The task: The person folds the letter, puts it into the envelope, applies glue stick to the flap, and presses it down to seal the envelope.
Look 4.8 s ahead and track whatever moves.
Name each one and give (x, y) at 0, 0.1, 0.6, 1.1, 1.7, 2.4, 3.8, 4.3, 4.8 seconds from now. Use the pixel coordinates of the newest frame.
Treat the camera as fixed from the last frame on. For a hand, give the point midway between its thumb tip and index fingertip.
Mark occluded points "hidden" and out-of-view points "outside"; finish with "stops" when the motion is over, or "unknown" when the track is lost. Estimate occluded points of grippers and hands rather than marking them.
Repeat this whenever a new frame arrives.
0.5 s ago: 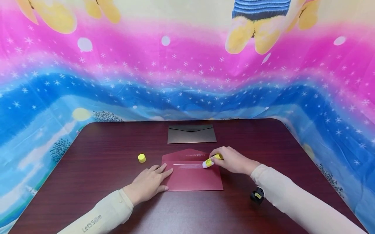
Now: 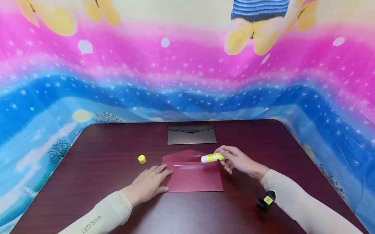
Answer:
yellow glue stick: (214, 157) (215, 158) (218, 166) (213, 171) (204, 174) (206, 179) (210, 186) (210, 186) (208, 183)
left hand: (172, 181) (171, 181) (183, 175) (216, 174) (208, 170) (210, 176) (215, 185) stops
right hand: (218, 154) (219, 154) (221, 161) (214, 166) (206, 182) (208, 194) (206, 184) (206, 183) (207, 189)

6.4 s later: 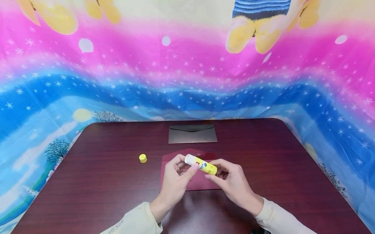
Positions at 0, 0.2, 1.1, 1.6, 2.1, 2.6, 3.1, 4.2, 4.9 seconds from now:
yellow glue stick: (201, 164) (203, 162) (213, 160) (216, 164) (214, 161) (210, 162) (204, 166) (197, 179) (194, 176)
yellow glue stick cap: (143, 158) (143, 158) (143, 158) (142, 159) (160, 158) (178, 168) (180, 168) (180, 181) (179, 176)
left hand: (198, 166) (197, 165) (150, 155) (145, 160) (164, 159) (182, 168) (184, 169) (184, 183) (183, 179)
right hand: (208, 172) (212, 166) (221, 161) (223, 162) (221, 159) (218, 163) (211, 167) (201, 182) (196, 181)

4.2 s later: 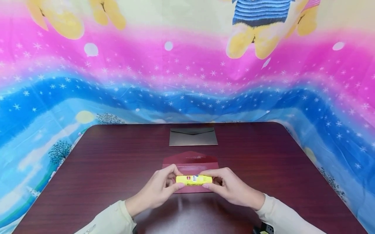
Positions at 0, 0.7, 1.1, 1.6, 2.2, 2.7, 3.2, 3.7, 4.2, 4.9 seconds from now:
yellow glue stick: (197, 180) (195, 178) (191, 180) (195, 182) (225, 171) (247, 162) (259, 161) stops
yellow glue stick cap: (181, 180) (180, 176) (180, 175) (186, 176) (217, 159) (241, 151) (254, 150) stops
left hand: (185, 184) (184, 180) (186, 178) (190, 176) (185, 175) (185, 176) (182, 177) stops
right hand: (201, 183) (196, 183) (191, 182) (195, 185) (223, 168) (247, 160) (259, 159) stops

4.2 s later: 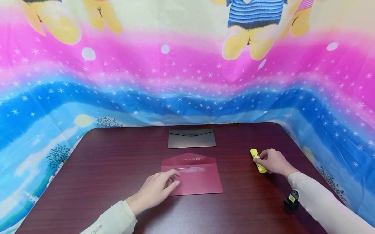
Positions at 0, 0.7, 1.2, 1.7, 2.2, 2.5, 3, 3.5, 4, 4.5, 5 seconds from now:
left hand: (181, 181) (180, 181) (180, 181) (179, 178) (173, 167) (170, 162) (172, 165) (174, 165) (177, 166) (179, 170) (182, 176)
right hand: (260, 161) (259, 159) (259, 159) (258, 155) (246, 154) (238, 156) (223, 162) (213, 162) (207, 166) (205, 171) (204, 178)

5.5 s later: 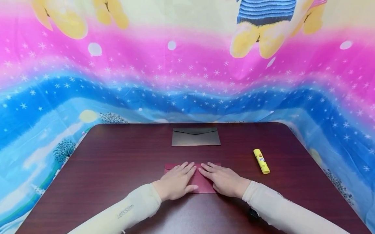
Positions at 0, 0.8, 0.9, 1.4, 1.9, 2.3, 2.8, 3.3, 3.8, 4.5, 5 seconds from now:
left hand: (198, 179) (198, 181) (195, 181) (181, 181) unknown
right hand: (208, 177) (208, 176) (208, 176) (208, 177) (198, 177) (180, 183) (196, 184) (210, 182) (213, 182) (211, 186) (211, 201)

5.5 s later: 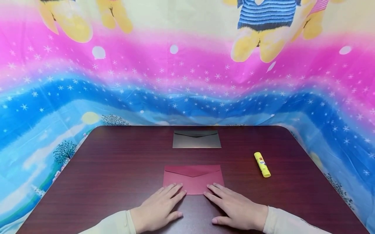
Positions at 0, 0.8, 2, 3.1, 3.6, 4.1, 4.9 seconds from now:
red envelope: (194, 180) (181, 174) (156, 168) (146, 162) (143, 158) (143, 152) (145, 145)
left hand: (187, 203) (176, 195) (152, 185) (142, 174) (139, 168) (139, 161) (142, 154)
right hand: (209, 207) (194, 199) (167, 191) (159, 183) (155, 177) (154, 169) (157, 162)

